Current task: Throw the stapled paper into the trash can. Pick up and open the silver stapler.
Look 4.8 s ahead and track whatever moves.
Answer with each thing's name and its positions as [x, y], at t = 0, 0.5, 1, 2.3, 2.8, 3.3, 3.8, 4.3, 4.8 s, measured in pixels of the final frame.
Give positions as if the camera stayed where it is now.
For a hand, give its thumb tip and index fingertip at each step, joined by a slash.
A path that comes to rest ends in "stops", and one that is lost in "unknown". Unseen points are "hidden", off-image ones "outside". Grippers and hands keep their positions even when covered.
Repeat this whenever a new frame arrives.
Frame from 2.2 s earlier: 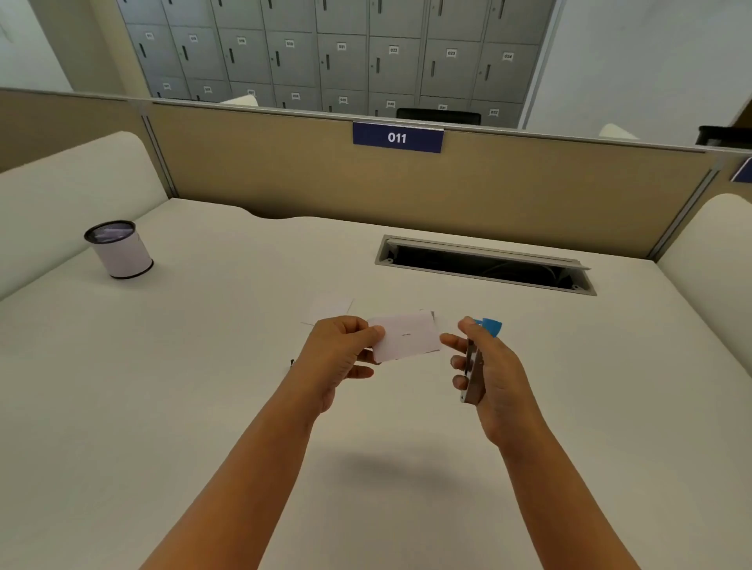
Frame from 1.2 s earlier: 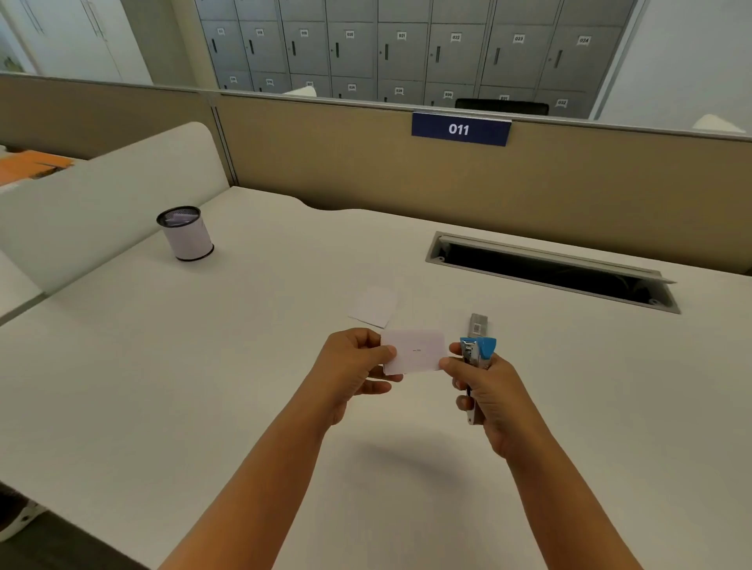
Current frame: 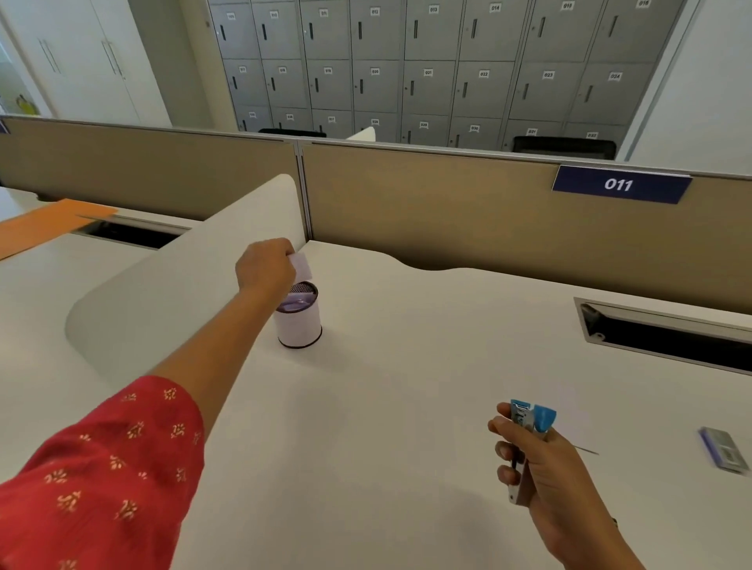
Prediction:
blue stapler: [526, 444] [502, 432] [520, 445] outside outside outside outside stops
silver stapler: outside outside outside outside outside outside [601, 549] [636, 554] outside
small pale paper: [300, 267] [303, 293] hidden hidden hidden hidden hidden hidden hidden
left hand: [278, 258]/[288, 253] [295, 291]/[295, 287] [300, 284]/[311, 273] [540, 540]/[538, 509] [538, 538]/[536, 507] [539, 539]/[537, 511] [541, 539]/[539, 506] [622, 528]/[644, 545] [703, 536]/[704, 537]
right hand: [492, 420]/[489, 407] [477, 418]/[476, 404] [487, 419]/[486, 405] outside outside [710, 548]/outside outside/[609, 532] [626, 565]/[619, 528] [688, 507]/[648, 527]

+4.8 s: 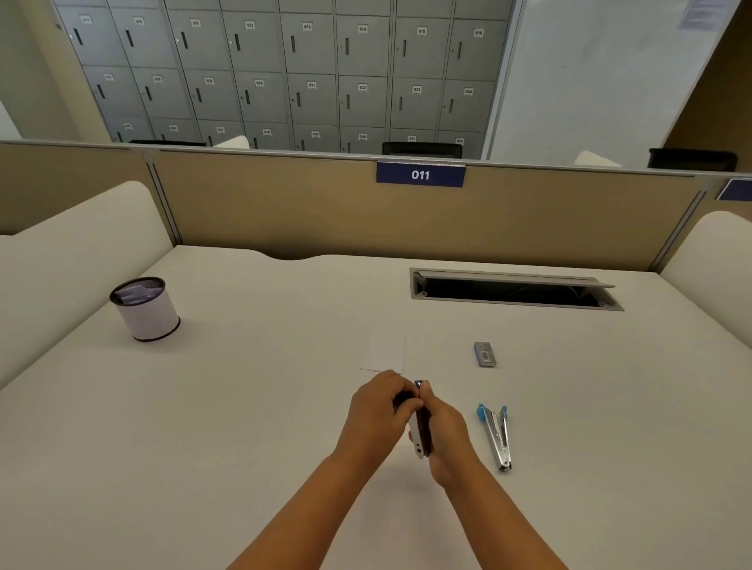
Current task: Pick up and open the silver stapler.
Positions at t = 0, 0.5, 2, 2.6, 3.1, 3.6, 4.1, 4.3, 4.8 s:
silver stapler: [419, 420] [446, 389] [370, 393] [411, 402] [411, 402] [422, 401] [399, 419] [392, 427] [385, 432]
left hand: [416, 393]/[417, 394] [409, 422]/[411, 418] [362, 355]/[379, 349] [421, 384]/[416, 422] [410, 397]/[416, 406] [414, 405]/[404, 403] [379, 425]/[389, 420] [374, 427]/[386, 426] [399, 429]/[396, 403]
right hand: [419, 382]/[396, 401] [491, 355]/[475, 354] [399, 454]/[385, 427] [431, 387]/[425, 385] [433, 392]/[428, 387] [450, 396]/[446, 389] [439, 411]/[433, 405] [435, 416]/[426, 415] [472, 373]/[466, 355]

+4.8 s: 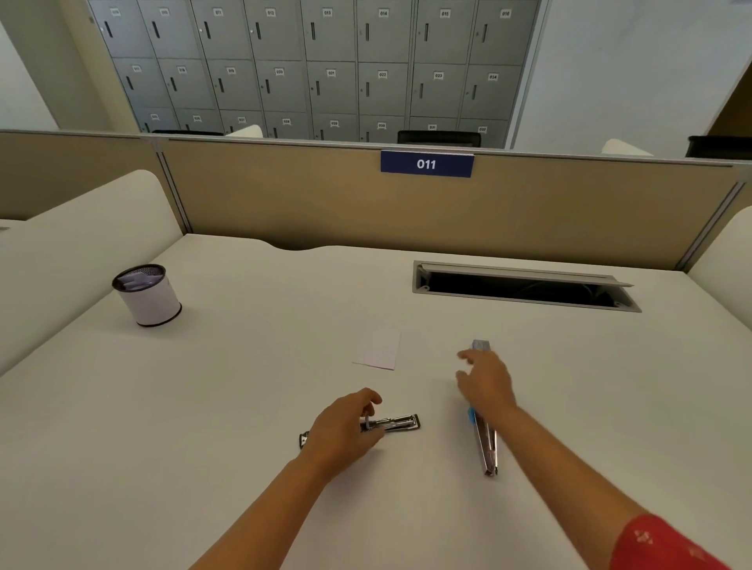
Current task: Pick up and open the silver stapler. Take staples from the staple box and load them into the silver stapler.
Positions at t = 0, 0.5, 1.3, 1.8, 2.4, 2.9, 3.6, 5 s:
silver stapler: [370, 428] [321, 438] stops
small grey staple box: [481, 347] [478, 349] [410, 414] [418, 430] [411, 431] [408, 437] [414, 433] [458, 370]
strip of staples: hidden hidden hidden hidden hidden [400, 405] [453, 406] hidden
left hand: [382, 426]/[382, 399] [349, 384]/[358, 381] [405, 407]/[417, 395] [408, 423]/[421, 409] [402, 428]/[411, 414] [403, 431]/[413, 418] [403, 427]/[411, 407] [358, 386]/[360, 374]
right hand: [464, 372]/[461, 353] [472, 360]/[475, 335] [415, 424]/[402, 402] [419, 395]/[412, 396] [418, 392]/[414, 401] [407, 405]/[404, 409] [447, 383]/[441, 384] [448, 392]/[453, 352]

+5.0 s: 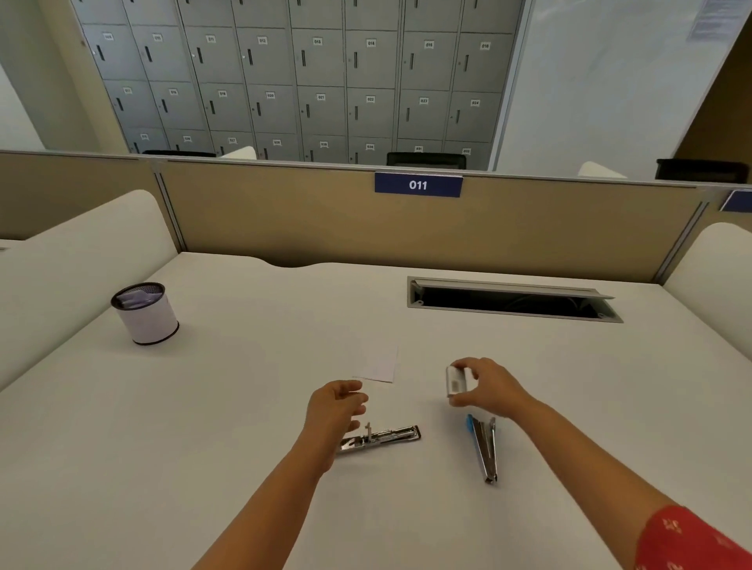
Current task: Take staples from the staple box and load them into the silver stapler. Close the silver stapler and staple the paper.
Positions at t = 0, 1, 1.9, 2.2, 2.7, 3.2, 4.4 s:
silver stapler: [369, 441] [369, 441] [359, 450] [359, 451] [358, 450] [362, 446] [380, 417]
small grey staple box: [456, 381] [469, 363] stops
left hand: [361, 398]/[362, 386] [337, 419]/[355, 396] [345, 455]/[352, 440] [343, 455]/[352, 440] [344, 453]/[352, 439] [342, 460]/[341, 452] [367, 411]/[363, 404]
right hand: [447, 402]/[450, 364] [483, 351]/[470, 338] [383, 432]/[372, 423] [377, 433]/[366, 428] [375, 430]/[365, 424] [419, 453]/[409, 414] [391, 406]/[396, 399]

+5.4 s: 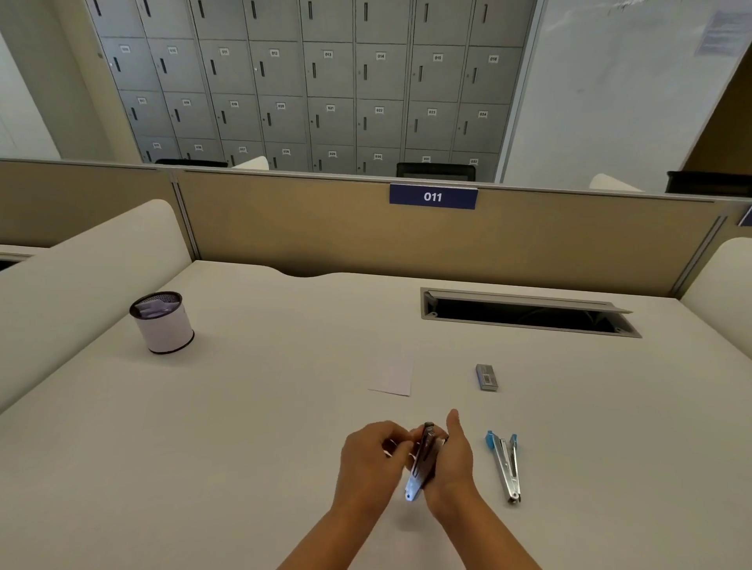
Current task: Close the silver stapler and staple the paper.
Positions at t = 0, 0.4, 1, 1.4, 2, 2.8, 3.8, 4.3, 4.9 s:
silver stapler: [421, 461] [426, 460] [444, 455] [452, 443] [452, 443] [470, 421] [479, 401] [473, 408] [468, 409]
small pale paper: [391, 376] [391, 376] [400, 373] [403, 366] [401, 359] [427, 402] [421, 409] stops
left hand: [407, 441]/[420, 442] [373, 432]/[381, 427] [407, 390]/[393, 379] [407, 381]/[397, 385] [393, 363]/[393, 378] [409, 389]/[402, 378] [411, 398]/[412, 385] [411, 391]/[414, 379] [406, 398]/[408, 378]
right hand: [449, 409]/[413, 433] [445, 403]/[414, 432] [428, 419]/[425, 428] [433, 411]/[430, 417] [434, 411]/[431, 417] [436, 398]/[434, 396] [449, 402]/[439, 391] [439, 388]/[437, 387] [435, 396]/[436, 387]

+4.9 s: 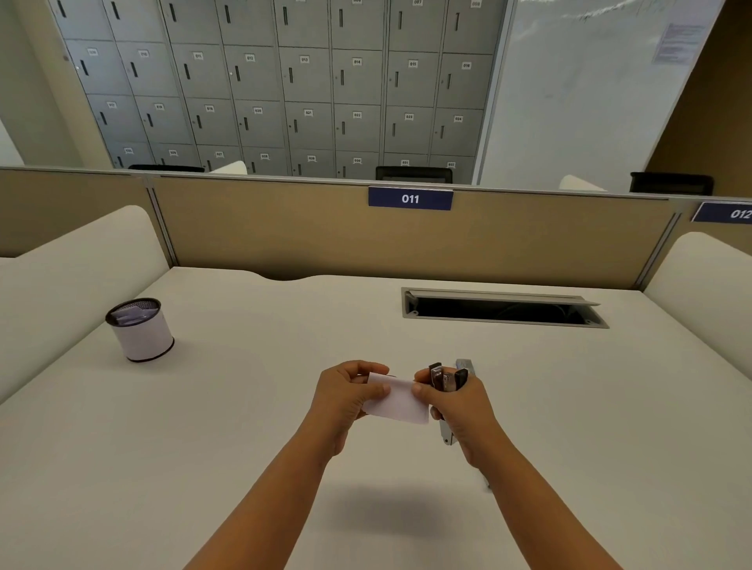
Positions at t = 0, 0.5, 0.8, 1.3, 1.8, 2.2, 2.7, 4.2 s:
silver stapler: [447, 398] [445, 396] [432, 379] [431, 384] [437, 428] [424, 436] [412, 425] [461, 399]
small pale paper: [397, 398] [396, 401] [399, 410] [392, 410] [392, 386] [387, 379] [397, 392] [412, 384]
left hand: [388, 391]/[389, 372] [391, 379]/[392, 374] [394, 385]/[398, 381] [389, 378]/[388, 389] [395, 396]/[396, 386] [371, 396]/[374, 377] [381, 401]/[376, 380] [388, 374]/[390, 385]
right hand: [415, 388]/[416, 379] [413, 387]/[415, 378] [401, 387]/[405, 380] [401, 397]/[409, 393] [407, 403]/[410, 403] [413, 385]/[398, 407] [394, 386]/[392, 394] [411, 383]/[426, 363]

